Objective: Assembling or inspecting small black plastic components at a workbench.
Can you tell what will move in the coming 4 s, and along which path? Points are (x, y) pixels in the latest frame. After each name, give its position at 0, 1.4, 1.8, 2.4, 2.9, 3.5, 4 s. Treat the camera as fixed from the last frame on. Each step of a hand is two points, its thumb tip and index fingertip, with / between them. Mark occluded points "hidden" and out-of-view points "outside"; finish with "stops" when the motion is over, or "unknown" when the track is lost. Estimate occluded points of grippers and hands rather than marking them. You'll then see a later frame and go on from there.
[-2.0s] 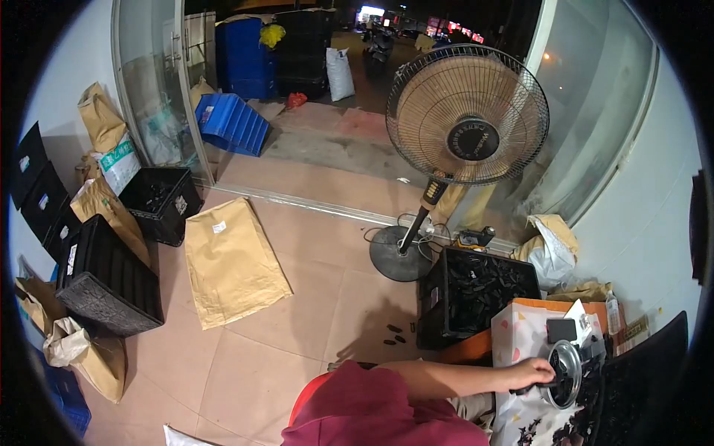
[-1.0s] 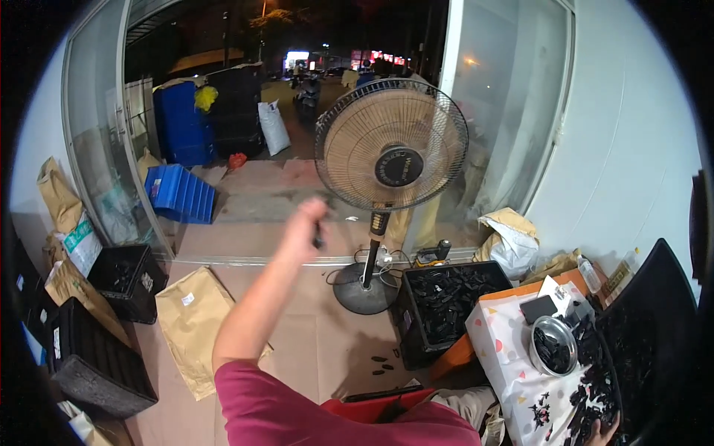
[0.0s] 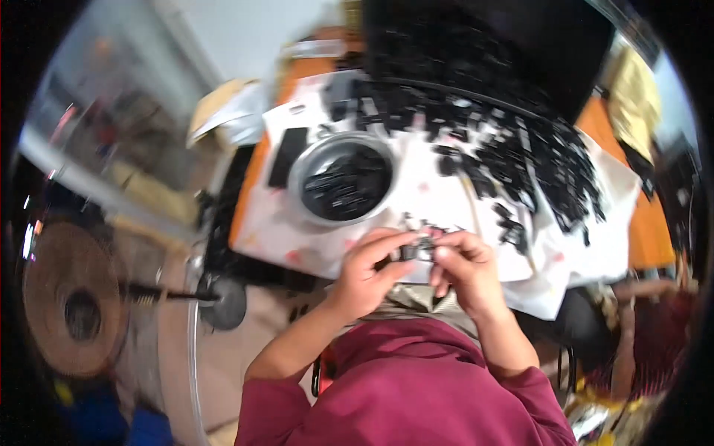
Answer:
black plastic clip: (411, 252) (397, 207) hidden hidden hidden hidden hidden
black plastic clip body: hidden hidden hidden (440, 199) (475, 215) (478, 225) (481, 234)
black plastic clip lever: hidden hidden hidden hidden (489, 203) (492, 230) hidden
left hand: (411, 267)/(414, 238) (392, 212)/(395, 200) (429, 177)/(426, 172) (434, 207)/(434, 200) (464, 215)/(470, 203) (475, 237)/(482, 215) (472, 225)/(474, 219)
right hand: (442, 249)/(439, 244) (455, 244)/(459, 236) (513, 199)/(515, 197) (518, 185)/(522, 179) (496, 210)/(493, 198) (500, 228)/(495, 230) (482, 237)/(483, 238)

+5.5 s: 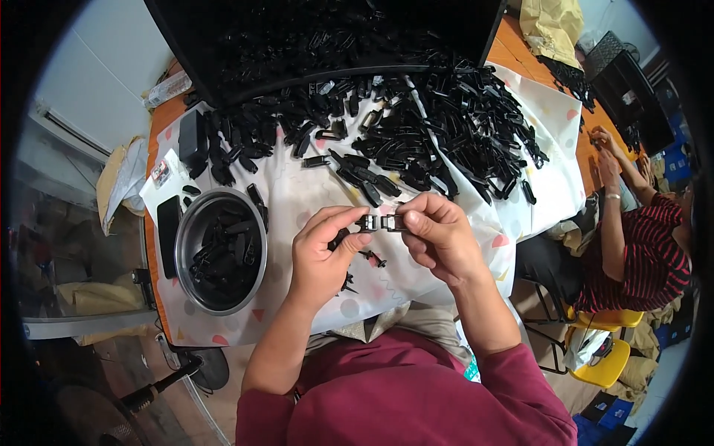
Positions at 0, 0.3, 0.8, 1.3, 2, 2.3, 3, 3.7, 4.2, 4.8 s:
black plastic clip body: (366, 223) (374, 234) (373, 230) (316, 181) (333, 223) (333, 229) (334, 251) (342, 256) (358, 291) (324, 295)
black plastic clip body: hidden hidden hidden hidden (359, 207) (358, 211) (361, 234) (371, 243) (376, 253) (332, 257)
black plastic clip lever: hidden hidden hidden hidden (365, 184) (376, 215) (380, 234) hidden hidden hidden
left hand: (369, 237)/(365, 210) (368, 244)/(369, 223) (376, 240)/(374, 218) (337, 173)/(328, 181) (361, 216)/(357, 195) (361, 223)/(355, 202) (362, 241)/(355, 220) (375, 251)/(366, 228) (364, 259)/(367, 239) (313, 259)/(317, 240)
right hand: (405, 214)/(399, 216) (400, 220)/(399, 225) (390, 227)/(391, 227) (418, 170)/(426, 164) (379, 189)/(384, 179) (386, 222)/(375, 200) (396, 246)/(386, 223) (395, 253)/(393, 232) (384, 266)/(385, 245) (343, 270)/(346, 254)

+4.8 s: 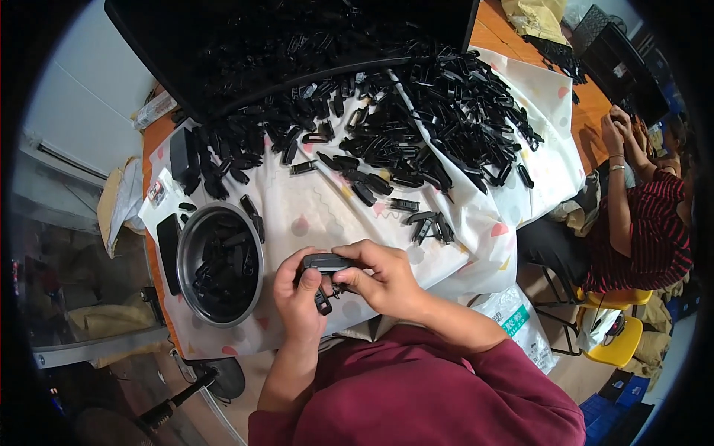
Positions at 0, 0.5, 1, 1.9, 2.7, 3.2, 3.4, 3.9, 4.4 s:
black plastic clip body: hidden hidden (363, 203) (373, 257) (372, 246) (362, 242) (357, 240) (345, 235) hidden
black plastic clip lever: hidden hidden (416, 197) (395, 253) hidden hidden hidden hidden hidden
black plastic clip body: hidden hidden (377, 185) (377, 185) (377, 185) (384, 181) (387, 180) (381, 223) (387, 241)
black plastic clip lever: hidden hidden hidden hidden hidden hidden (411, 172) (404, 196) (406, 238)
left hand: (306, 267)/(310, 247) (242, 243)/(224, 231) (363, 204)/(355, 203) (376, 270)/(369, 238) (375, 256)/(367, 230) (363, 190)/(374, 180) (376, 183)/(380, 175) (380, 228)/(371, 209) (381, 251)/(382, 229)
right hand: (337, 274)/(339, 258) (415, 179)/(416, 166) (421, 204)/(413, 194) (407, 241)/(400, 240) (385, 245)/(387, 242) (407, 186)/(411, 178) (416, 184)/(418, 178) (418, 206)/(400, 193) (411, 227)/(416, 234)

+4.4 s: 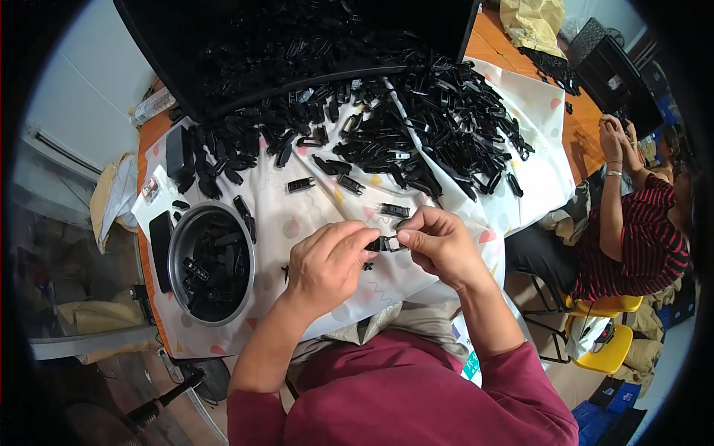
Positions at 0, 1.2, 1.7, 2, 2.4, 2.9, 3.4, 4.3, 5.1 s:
black plastic clip body: (377, 243) (369, 210) hidden hidden hidden hidden hidden hidden hidden
black plastic clip body: (350, 184) (350, 184) (351, 185) (319, 211) (339, 231) (347, 235) (352, 240) hidden hidden
black plastic clip lever: hidden hidden hidden hidden (367, 196) (366, 233) (368, 239) hidden hidden
black plastic clip body: (300, 184) (300, 184) (300, 184) (300, 184) (300, 184) (300, 184) (300, 184) (300, 184) (349, 222)
left hand: (371, 253)/(372, 232) (349, 201)/(359, 196) (347, 193)/(345, 186) (318, 220)/(318, 203) (337, 242)/(327, 223) (349, 246)/(345, 224) (355, 250)/(350, 226) (261, 218)/(252, 204) (344, 243)/(338, 218)
right hand: (401, 231)/(406, 238) (374, 222)/(379, 212) (379, 163)/(386, 160) (379, 223)/(381, 213) (352, 211)/(361, 207) (378, 219)/(372, 218) (375, 230)/(376, 237) (400, 176)/(408, 171) (368, 234)/(361, 206)

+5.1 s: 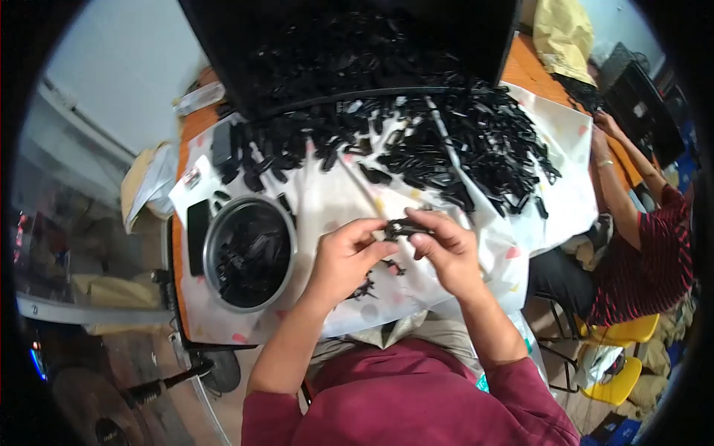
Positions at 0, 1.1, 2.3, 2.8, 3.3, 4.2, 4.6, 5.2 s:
black plastic clip body: (395, 229) (417, 239) hidden hidden hidden hidden hidden hidden
black plastic clip body: hidden hidden (400, 228) (408, 240) (414, 238) hidden hidden hidden
black plastic clip body: hidden hidden hidden hidden hidden (411, 196) (360, 231) (391, 248)
black plastic clip lever: hidden hidden (375, 178) (375, 178) (375, 178) (375, 178) (367, 174) (411, 243)
left hand: (388, 247)/(385, 225) (401, 228)/(408, 222) (395, 238)/(396, 215) (400, 248)/(406, 226) (403, 236)/(408, 225) (402, 211)/(397, 198) (365, 243)/(356, 226) (395, 265)/(386, 240)
right hand: (411, 241)/(408, 215) (416, 250)/(417, 239) (426, 223)/(422, 223) (427, 235)/(426, 238) (418, 247)/(418, 241) (433, 194)/(438, 181) (371, 186)/(372, 178) (418, 242)/(412, 241)

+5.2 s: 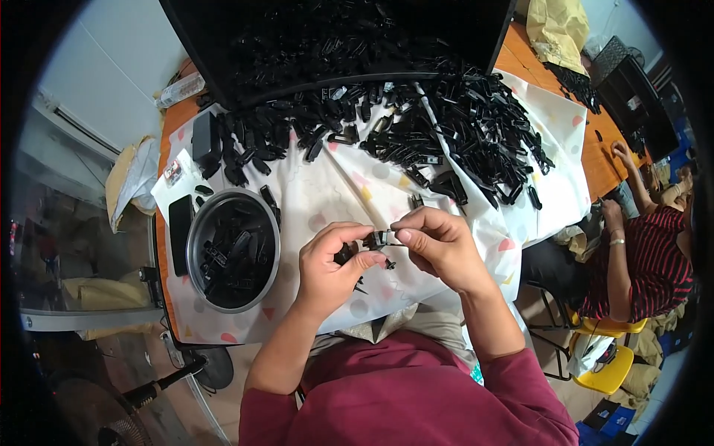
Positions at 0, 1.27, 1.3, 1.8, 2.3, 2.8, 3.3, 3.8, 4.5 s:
black plastic clip body: (375, 240) (232, 249) (237, 248) hidden hidden hidden hidden hidden hidden
black plastic clip body: hidden hidden hidden hidden (409, 201) (398, 225) (411, 238) (401, 238) hidden
black plastic clip lever: hidden hidden hidden (339, 130) (436, 199) (415, 227) (427, 238) hidden hidden
left hand: (379, 257)/(369, 231) (243, 248)/(235, 232) (244, 247)/(235, 231) (373, 216)/(372, 211) (409, 214)/(401, 205) (399, 236)/(395, 213) (408, 251)/(405, 225) (400, 253)/(396, 227) (384, 180)/(386, 175)
right hand: (403, 233)/(397, 232) (375, 224)/(376, 198) (380, 206)/(382, 186) (343, 137)/(349, 126) (446, 196)/(446, 192) (427, 220)/(419, 221) (449, 223)/(437, 225) (416, 232)/(416, 239) (431, 169)/(433, 167)

